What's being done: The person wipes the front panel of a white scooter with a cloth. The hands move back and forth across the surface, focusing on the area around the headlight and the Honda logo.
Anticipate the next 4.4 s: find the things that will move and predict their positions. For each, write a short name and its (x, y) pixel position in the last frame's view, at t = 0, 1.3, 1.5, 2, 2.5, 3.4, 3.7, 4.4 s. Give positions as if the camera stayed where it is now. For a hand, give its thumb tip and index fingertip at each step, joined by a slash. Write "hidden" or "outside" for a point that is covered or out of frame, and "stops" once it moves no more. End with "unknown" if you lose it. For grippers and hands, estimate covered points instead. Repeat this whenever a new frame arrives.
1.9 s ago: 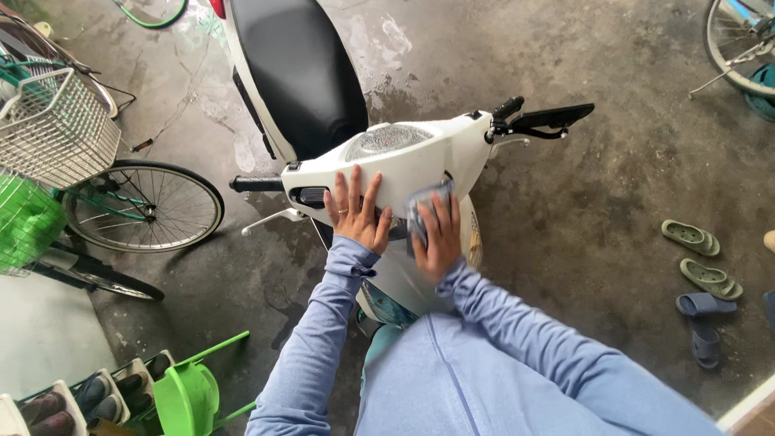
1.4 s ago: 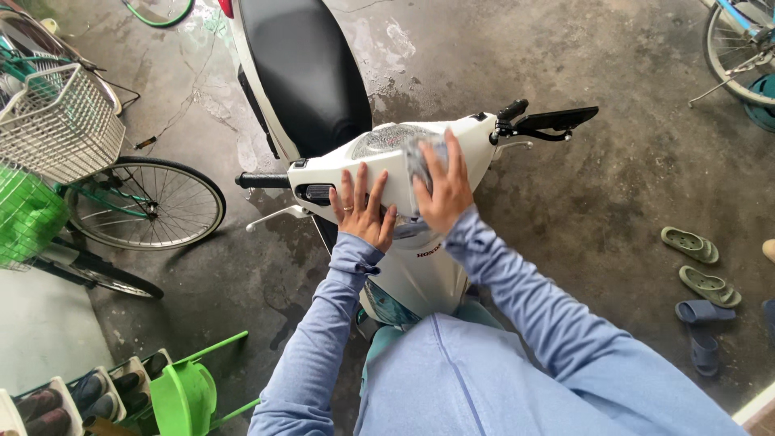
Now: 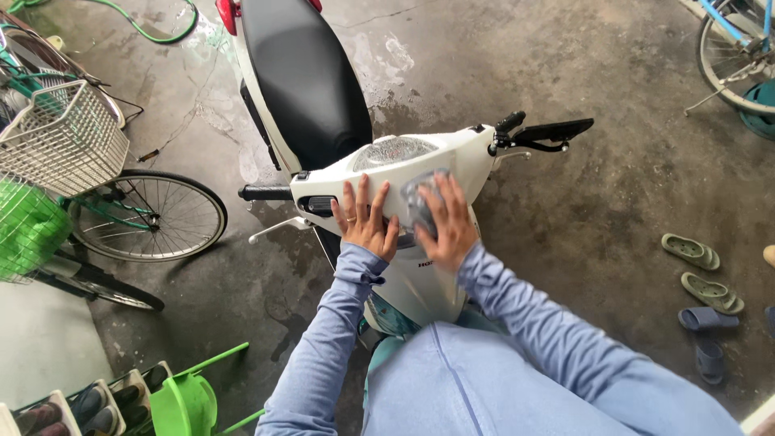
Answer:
grey cleaning cloth: (425, 201) (461, 177) (459, 188) (457, 177) (430, 189) (416, 180) (420, 165) (424, 179)
right hand: (416, 224)/(420, 188) (452, 184)/(467, 157) (455, 192)/(468, 167) (451, 184)/(464, 155) (417, 202)/(418, 169) (405, 199)/(405, 166) (408, 182)/(410, 146) (413, 194)/(417, 160)

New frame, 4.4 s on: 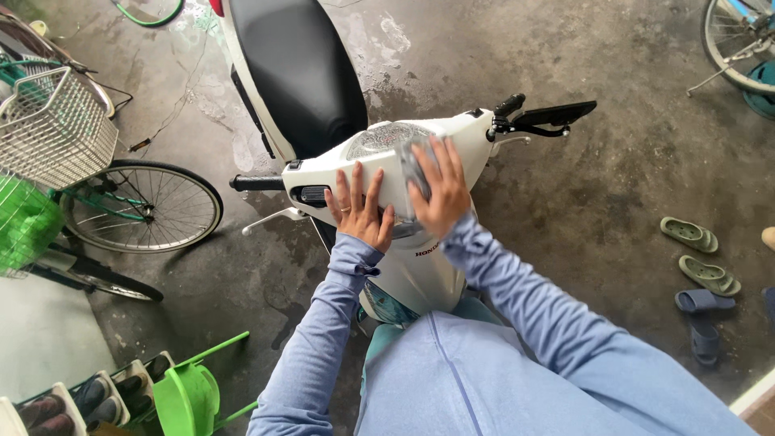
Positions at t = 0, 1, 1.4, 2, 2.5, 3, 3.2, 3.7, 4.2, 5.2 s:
grey cleaning cloth: (420, 167) (422, 164) (441, 144) (452, 179) (459, 171) (420, 188) (417, 163) (428, 212) (429, 207) (420, 188)
right hand: (409, 183)/(413, 148) (413, 175)/(414, 144) (441, 150)/(445, 120) (451, 185)/(457, 156) (457, 176)/(467, 150) (409, 210)/(405, 176) (404, 181)/(404, 147) (416, 241)/(416, 214) (418, 231)/(417, 205) (407, 213)/(413, 180)

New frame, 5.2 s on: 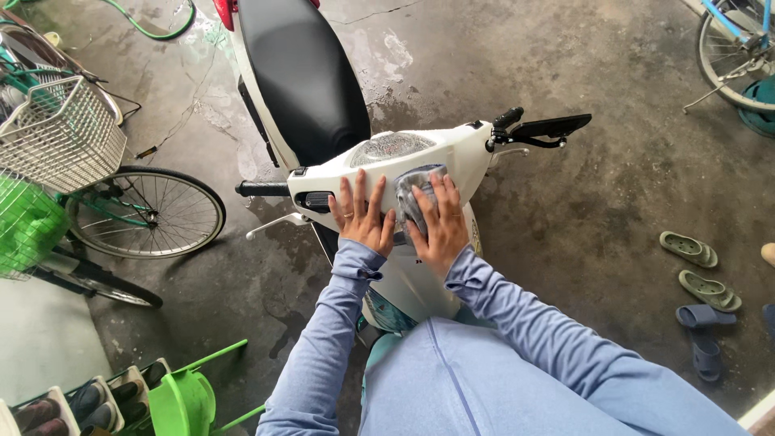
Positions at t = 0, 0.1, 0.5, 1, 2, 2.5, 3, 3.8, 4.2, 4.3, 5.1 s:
grey cleaning cloth: (420, 196) (424, 183) (415, 176) (421, 171) (450, 166) (452, 180) (454, 184) (417, 163) (422, 182) (427, 214) (414, 165)
right hand: (408, 220)/(413, 188) (410, 202)/(411, 171) (407, 191)/(410, 158) (413, 185)/(418, 153) (452, 173)/(460, 145) (450, 190)/(457, 161) (452, 190)/(462, 163) (411, 170)/(413, 138) (411, 201)/(416, 168) (414, 239)/(421, 207) (407, 175)/(408, 145)

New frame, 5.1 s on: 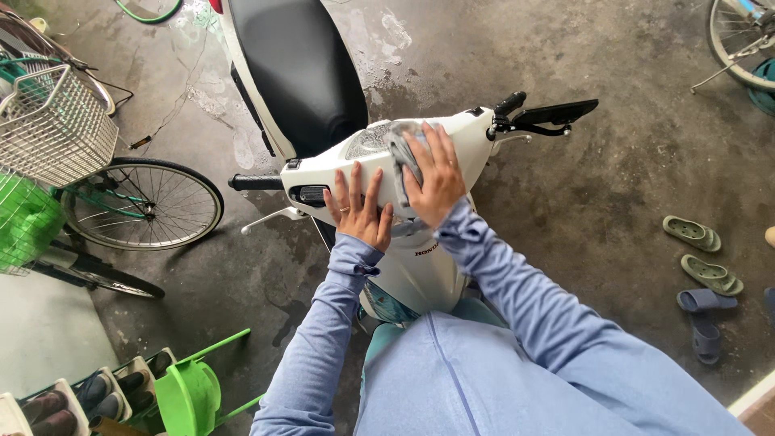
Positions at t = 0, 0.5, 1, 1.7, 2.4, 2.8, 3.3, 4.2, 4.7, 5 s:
grey cleaning cloth: (412, 156) (440, 173) (453, 182) (391, 181) (370, 165) (361, 162) (330, 186) (302, 181) (348, 199) (368, 166)
left hand: (393, 206)/(381, 172) (394, 206)/(380, 171) (395, 207)/(382, 171) (419, 218)/(398, 176) (404, 183)/(388, 141) (392, 173)/(375, 145) (357, 195)/(340, 173) (328, 180)/(313, 160) (385, 211)/(357, 181) (394, 180)/(373, 144)
right hand: (404, 167)/(404, 136) (439, 179)/(448, 149) (452, 188)/(464, 160) (414, 222)/(409, 175) (421, 179)/(422, 143) stops

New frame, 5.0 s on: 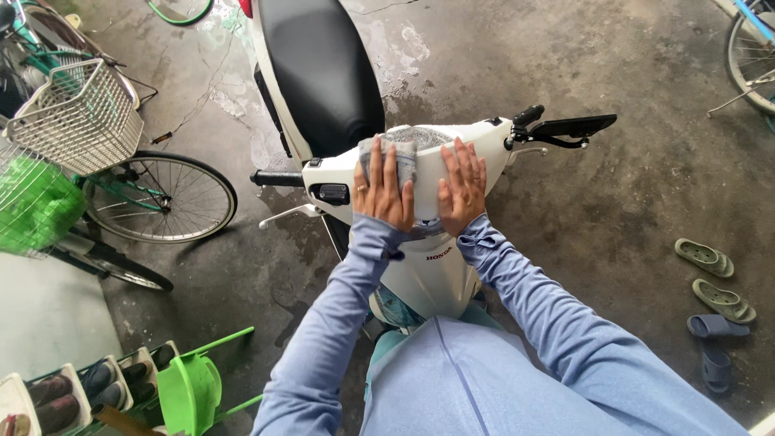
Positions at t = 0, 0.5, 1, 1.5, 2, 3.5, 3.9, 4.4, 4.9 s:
grey cleaning cloth: (387, 166) (405, 196) (406, 182) (402, 170) (394, 176) (408, 213) (419, 220) (420, 230) (415, 201)
left hand: (412, 181)/(394, 145) (436, 215)/(427, 180) (434, 193)/(428, 161) (430, 174)/(421, 144) (424, 185)/(411, 154) (432, 231)/(428, 200) (441, 240)/(444, 210) (440, 245)/(443, 221) (439, 217)/(438, 185)

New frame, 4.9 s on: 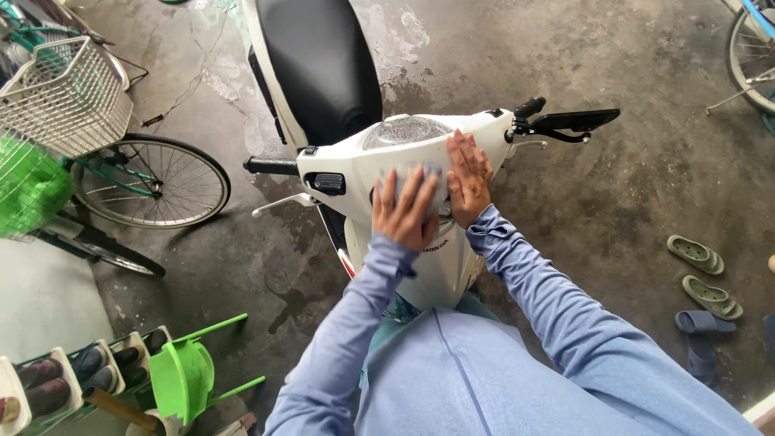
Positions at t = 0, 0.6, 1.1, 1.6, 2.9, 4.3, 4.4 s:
grey cleaning cloth: (412, 193) (331, 172) (317, 173) (351, 180) (454, 182) (451, 156) (453, 187)
left hand: (436, 210)/(436, 177) (355, 179)/(345, 154) (339, 179)/(330, 156) (376, 195)/(369, 167) (471, 200)/(460, 153) (408, 211)/(397, 178) (409, 210)/(398, 176)
right hand: (449, 175)/(447, 140) (450, 176)/(448, 140) (448, 176)/(447, 140) (449, 173)/(447, 139) (482, 222)/(470, 170) (443, 172)/(452, 137) (441, 210)/(454, 175)

